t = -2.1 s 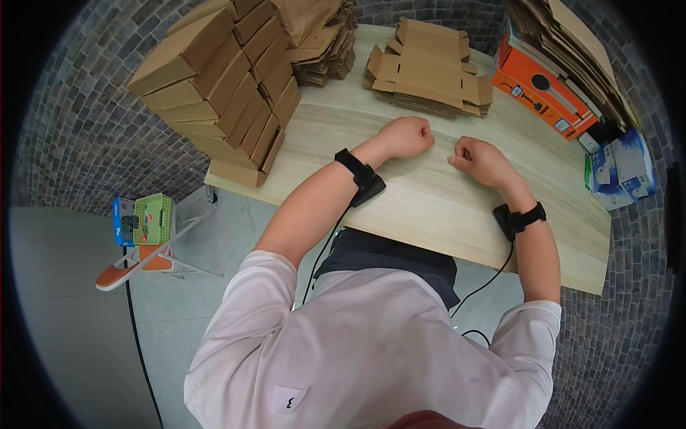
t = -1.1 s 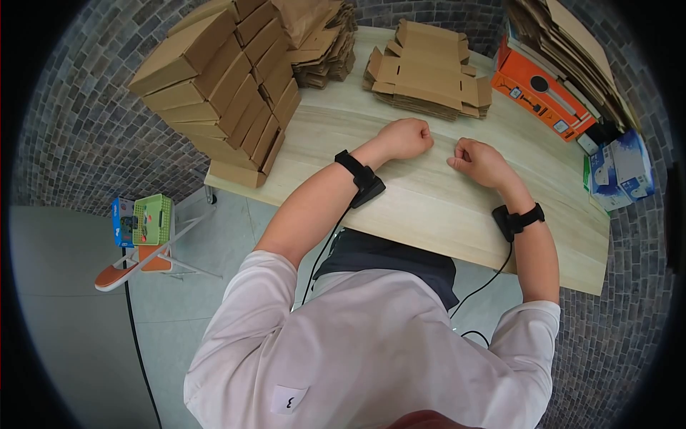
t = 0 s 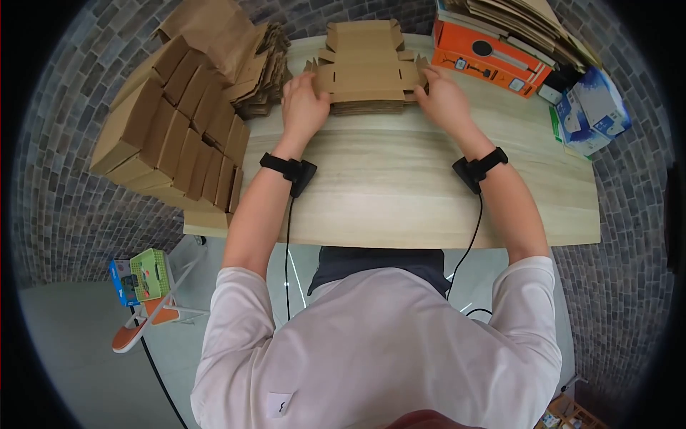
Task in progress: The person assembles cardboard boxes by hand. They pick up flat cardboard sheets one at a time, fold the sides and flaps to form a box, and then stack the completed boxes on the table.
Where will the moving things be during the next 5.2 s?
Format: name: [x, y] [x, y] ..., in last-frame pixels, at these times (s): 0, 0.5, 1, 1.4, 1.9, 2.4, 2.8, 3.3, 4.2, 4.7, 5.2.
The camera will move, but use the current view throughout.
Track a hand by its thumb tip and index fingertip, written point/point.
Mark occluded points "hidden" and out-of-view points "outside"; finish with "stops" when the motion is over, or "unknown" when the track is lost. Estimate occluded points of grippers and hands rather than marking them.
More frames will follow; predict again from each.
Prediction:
brown cardboard mailer box: [367, 61] [361, 62] [368, 62] [361, 58] [376, 115] [385, 166] [385, 171] [385, 180] [381, 146] [375, 141] [373, 145]
left hand: [322, 92]/[309, 74] [301, 67]/[293, 70] [310, 76]/[304, 64] [315, 83]/[305, 67] [303, 163]/[321, 150] [322, 200]/[324, 188] [338, 192]/[316, 163] [331, 195]/[344, 153] [339, 134]/[337, 124] [328, 120]/[342, 119] [331, 126]/[340, 121]
right hand: [420, 85]/[425, 68] [431, 61]/[435, 68] [426, 72]/[427, 72] [412, 57]/[408, 58] [455, 139]/[446, 133] [447, 205]/[448, 194] [447, 203]/[444, 181] [448, 198]/[436, 173] [431, 163]/[437, 129] [436, 169]/[429, 130] [430, 155]/[421, 126]

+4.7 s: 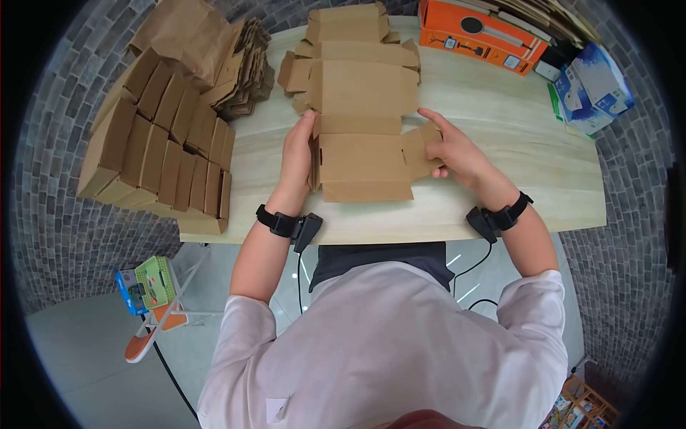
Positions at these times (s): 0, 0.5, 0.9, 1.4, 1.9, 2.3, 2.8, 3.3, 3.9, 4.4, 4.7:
brown cardboard mailer box: [363, 131] [362, 135] [367, 140] [363, 154] [361, 168] [363, 175] [365, 155] [365, 162] [362, 193] [366, 199] [365, 203]
left hand: [310, 114]/[325, 111] [315, 119]/[324, 113] [325, 142]/[322, 112] [318, 161]/[317, 126] [329, 159]/[322, 128] [336, 160]/[328, 142] [325, 157]/[320, 133] [332, 163]/[327, 138] [327, 169]/[333, 154] [323, 187]/[340, 166] [337, 204]/[344, 172]
right hand: [429, 157]/[420, 115] [422, 142]/[411, 111] [419, 142]/[411, 111] [418, 153]/[404, 115] [413, 160]/[402, 123] [398, 150]/[400, 134] [406, 127]/[409, 109] [398, 152]/[397, 135] [393, 187]/[391, 159] [406, 187]/[391, 161] [403, 198]/[391, 163]

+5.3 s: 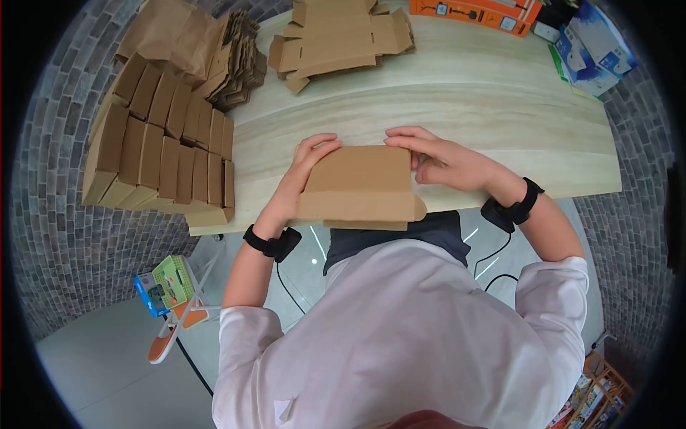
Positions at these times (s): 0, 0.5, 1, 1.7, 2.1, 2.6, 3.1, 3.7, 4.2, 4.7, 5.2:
brown cardboard mailer box: [361, 184] [358, 188] [365, 190] [372, 185] [376, 189] [380, 194] [382, 185] [381, 190] [376, 193] [383, 195] [382, 196]
left hand: [341, 188]/[341, 144] [339, 193]/[344, 154] [329, 184]/[337, 159] [315, 171]/[331, 155] [323, 175]/[337, 161] [325, 181]/[337, 165] [326, 179]/[334, 161] [331, 179]/[337, 161] [356, 196]/[350, 168] [331, 218]/[350, 190] [343, 224]/[343, 200]
right hand: [419, 176]/[387, 144] [400, 165]/[387, 139] [406, 161]/[401, 134] [436, 177]/[434, 147] [426, 180]/[433, 141] [437, 182]/[447, 159] [444, 177]/[444, 141] [435, 178]/[431, 145] [426, 166]/[412, 145] [421, 179]/[412, 154] [428, 173]/[414, 160]

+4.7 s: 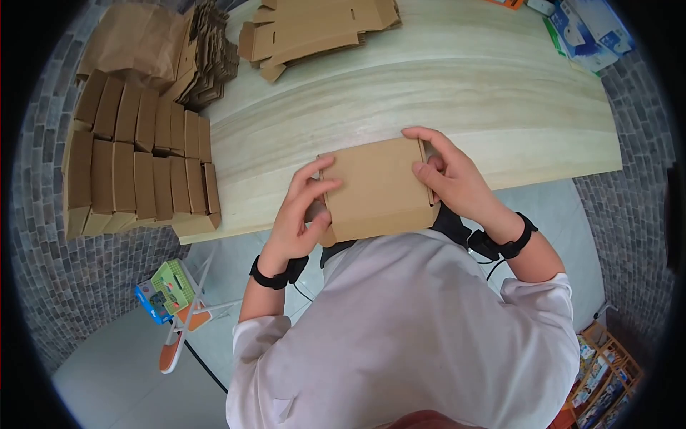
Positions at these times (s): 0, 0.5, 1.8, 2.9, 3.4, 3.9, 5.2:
brown cardboard mailer box: [377, 188] [376, 189] [372, 146] [371, 141] [382, 126] [430, 111] [533, 36]
left hand: [323, 217]/[340, 186] [336, 221]/[334, 197] [322, 159]/[306, 111] [322, 153]/[327, 127] [332, 171]/[320, 135] [384, 165]/[379, 122] [365, 60]/[368, 39]
right hand: [418, 168]/[406, 141] [425, 162]/[408, 146] [438, 133]/[414, 102] [430, 134]/[417, 114] [431, 161]/[425, 116] [482, 146]/[486, 112] [497, 74]/[487, 59]

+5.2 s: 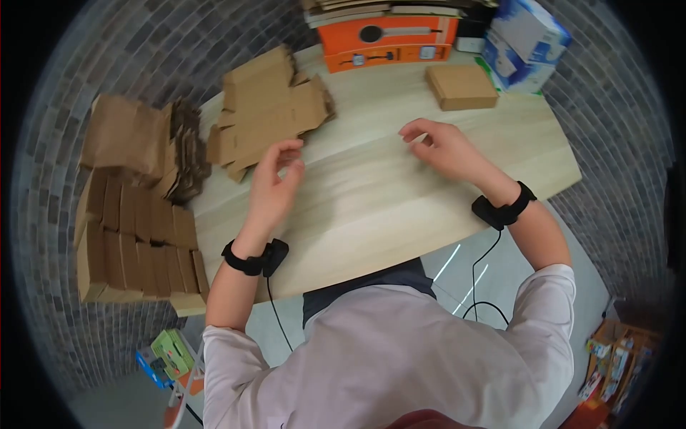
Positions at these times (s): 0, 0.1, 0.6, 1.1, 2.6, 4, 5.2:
brown cardboard mailer box: [267, 110] [267, 110] [269, 108] [264, 109] [328, 209] [330, 223] [327, 228]
left hand: [300, 165]/[300, 145] [267, 164]/[263, 146] [220, 161]/[209, 150] [192, 154]/[189, 157] [296, 302]/[280, 284] [299, 305]/[303, 301] [305, 302]/[298, 285]
right hand: [416, 146]/[407, 132] [377, 144]/[368, 130] [325, 113]/[331, 105] [322, 88]/[328, 97] [379, 218]/[390, 219] [377, 229]/[390, 222] [372, 244]/[383, 231]

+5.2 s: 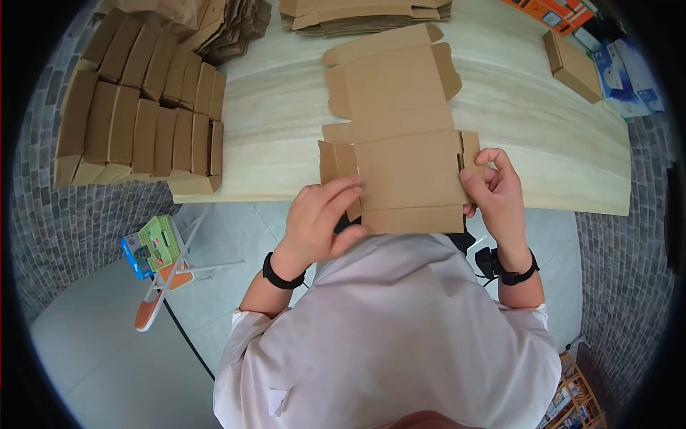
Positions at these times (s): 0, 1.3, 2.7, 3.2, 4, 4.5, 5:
brown cardboard mailer box: [399, 134] [385, 126] [383, 119] [380, 125] [385, 162] [416, 191] [415, 185]
left hand: [360, 217]/[357, 192] [341, 173]/[317, 132] [343, 159]/[336, 123] [330, 160]/[307, 114] [344, 159]/[330, 125] [367, 231]/[373, 180] [369, 196]/[362, 162]
right hand: [463, 173]/[475, 163] [475, 167]/[471, 149] [440, 136]/[436, 120] [416, 135]/[434, 108] [435, 160]/[428, 114] [442, 155]/[432, 128] [438, 173]/[441, 133]

